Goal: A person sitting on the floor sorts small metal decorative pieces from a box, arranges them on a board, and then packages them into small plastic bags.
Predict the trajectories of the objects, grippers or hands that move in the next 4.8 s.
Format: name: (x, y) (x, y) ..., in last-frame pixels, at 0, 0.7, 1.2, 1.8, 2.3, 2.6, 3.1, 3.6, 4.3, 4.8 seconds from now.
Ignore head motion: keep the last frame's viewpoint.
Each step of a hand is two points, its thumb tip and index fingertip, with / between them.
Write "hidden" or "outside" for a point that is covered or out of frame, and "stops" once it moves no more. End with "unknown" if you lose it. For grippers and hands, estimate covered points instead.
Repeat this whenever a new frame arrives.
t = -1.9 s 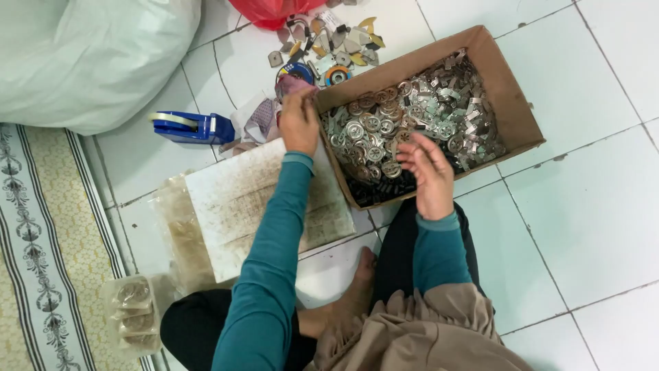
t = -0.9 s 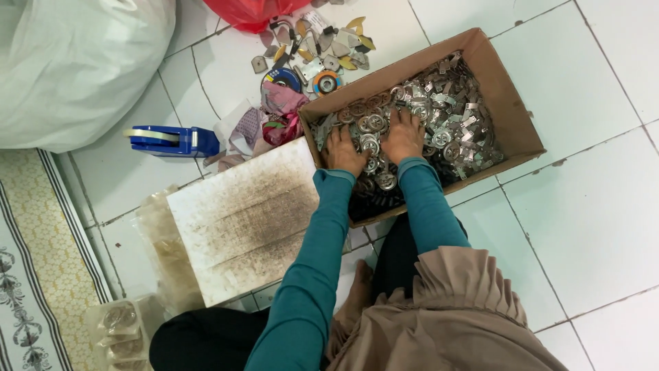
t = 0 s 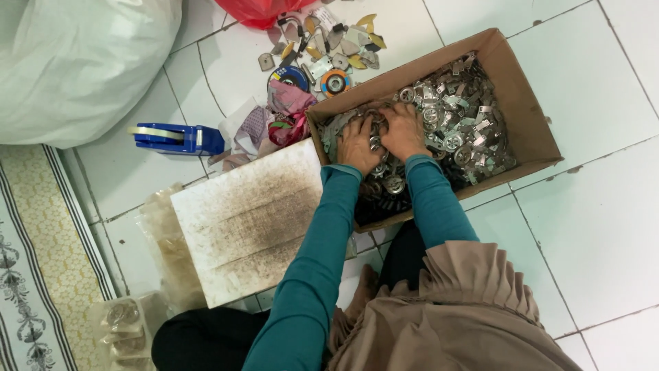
left hand: (382, 147)/(371, 118) (380, 188)/(364, 154) (371, 176)/(368, 159) (372, 172)/(352, 146) (368, 163)/(367, 154) (364, 155)/(358, 143) (365, 168)/(364, 146) (355, 147)/(357, 138) (367, 165)/(364, 147) (378, 170)/(379, 155)
right hand: (381, 127)/(381, 112) (378, 170)/(372, 143) (376, 170)/(371, 150) (376, 161)/(383, 134) (371, 152)/(359, 143) (383, 152)/(390, 133) (382, 161)/(380, 140) (373, 146)/(374, 118) (386, 153)/(381, 137) (428, 164)/(432, 152)

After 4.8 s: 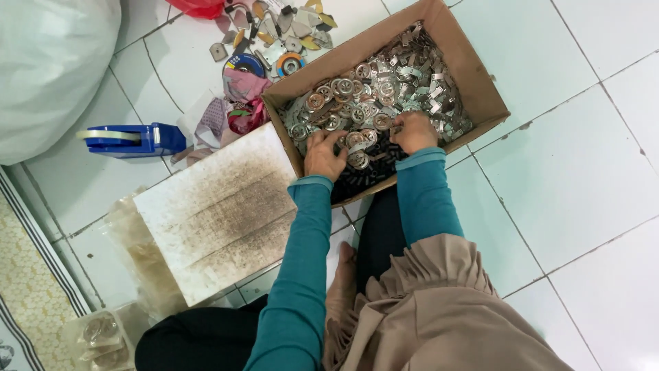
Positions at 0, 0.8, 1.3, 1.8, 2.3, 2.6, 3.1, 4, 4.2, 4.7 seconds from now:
left hand: (344, 149)/(343, 134) (350, 148)/(344, 143) (330, 132)/(327, 126) (351, 156)/(345, 153) (322, 132)/(318, 130) (336, 130)/(327, 115) (349, 142)/(347, 140) (352, 149)/(350, 138) (355, 152)/(347, 127) (346, 151)/(341, 133)
right hand: (392, 138)/(395, 126) (380, 131)/(376, 112) (379, 128)/(376, 114) (375, 131)/(372, 122) (355, 135)/(362, 123) (358, 126)/(360, 116) (361, 113)/(360, 112) (366, 134)/(367, 116) (379, 135)/(362, 114) (358, 146)/(347, 134)

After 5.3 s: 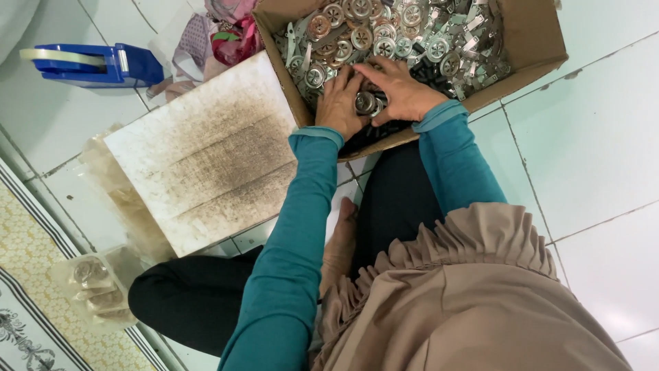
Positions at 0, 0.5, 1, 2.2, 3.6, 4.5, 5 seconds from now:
small pale-gold round metal ornament: hidden hidden hidden hidden (274, 133) (195, 133) (205, 127)
left hand: (371, 121)/(362, 71) (357, 79)/(359, 60) (357, 66)/(358, 57) (325, 108)/(331, 100) (266, 137)/(267, 129) (192, 138)/(194, 136) (275, 86)/(280, 77)
right hand: (374, 128)/(354, 66) (368, 68)/(367, 55) (372, 59)/(371, 48) (351, 123)/(355, 108) (276, 134)/(276, 127) (201, 138)/(203, 137) (325, 56)/(318, 52)

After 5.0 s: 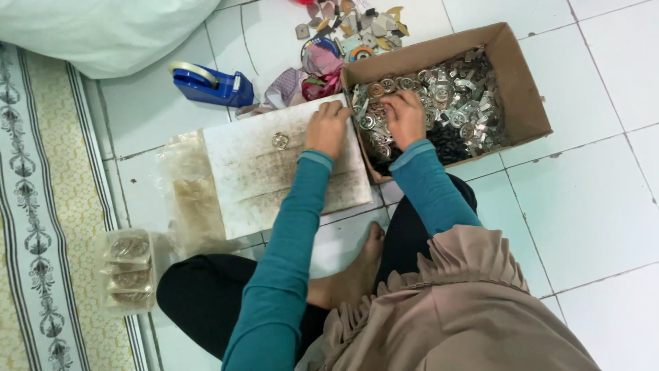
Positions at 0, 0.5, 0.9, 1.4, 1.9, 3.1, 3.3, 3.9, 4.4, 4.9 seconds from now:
shiny rose-silver round metal ornament: hidden hidden hidden (362, 130) (284, 155) stops
silver round metal ornament: hidden hidden hidden hidden hidden hidden hidden hidden (397, 130) (367, 142)
left hand: (343, 121)/(349, 115) (381, 139)/(380, 127) (385, 135)/(387, 117) (357, 137)/(356, 134) (279, 155)/(275, 161) (369, 115)/(378, 107) (387, 127)/(395, 115) (381, 133)/(386, 126) (384, 133)/(386, 129) (369, 149)/(366, 143)
right hand: (386, 105)/(382, 101) (397, 131)/(397, 116) (398, 125)/(395, 114) (367, 129)/(367, 124) (290, 154)/(291, 157) (397, 107)/(390, 103) (414, 121)/(414, 113) (401, 132)/(397, 116) (399, 132)/(398, 119) (368, 137)/(362, 135)

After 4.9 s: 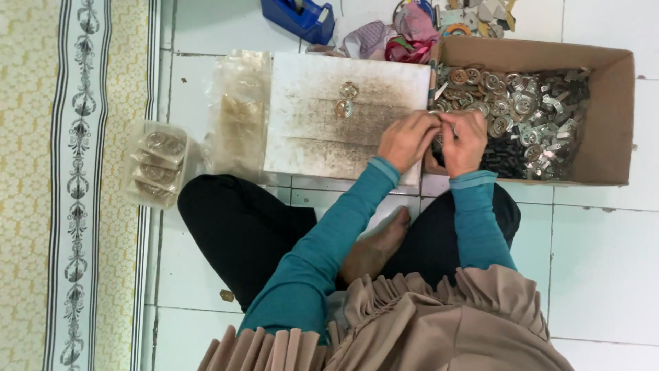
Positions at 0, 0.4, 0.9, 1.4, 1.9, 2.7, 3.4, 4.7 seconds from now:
silver round metal ornament: (440, 123) (341, 122) stops
left hand: (439, 131)/(438, 123) (336, 128)/(339, 122) (337, 133)/(339, 126) (337, 132)/(337, 127) (456, 109)/(471, 102) (449, 98)/(456, 75) (459, 106)/(461, 80) (343, 75)/(348, 67)
right hand: (444, 118)/(440, 113) (346, 121)/(347, 121) (346, 121)/(346, 123) (356, 126)/(351, 123) (489, 119)/(491, 112) (473, 86)/(484, 81) (467, 94)/(473, 83) (355, 76)/(367, 78)

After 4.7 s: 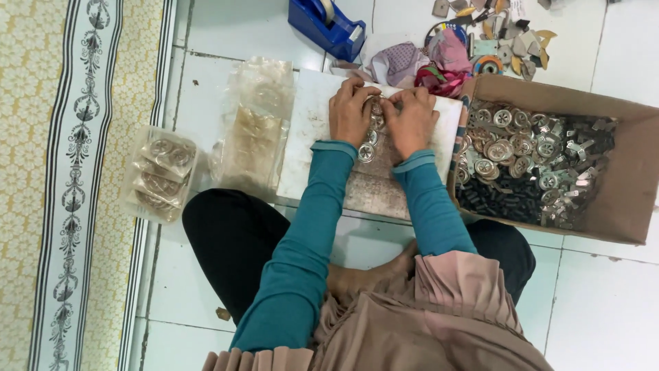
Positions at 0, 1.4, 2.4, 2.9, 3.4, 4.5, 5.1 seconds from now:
bronze round metal ornament: hidden hidden (496, 145) (444, 169) (359, 166) stops
left hand: (370, 99)/(377, 93) (466, 146)/(475, 130) (495, 150)/(514, 132) (443, 174)/(446, 161) (356, 169)/(356, 159) (480, 156)/(495, 154) (460, 146)/(467, 131)
right hand: (382, 102)/(394, 105) (488, 149)/(491, 133) (504, 150)/(512, 145) (459, 178)/(463, 173) (369, 167)/(369, 163) (514, 150)/(517, 145) (486, 150)/(491, 138)

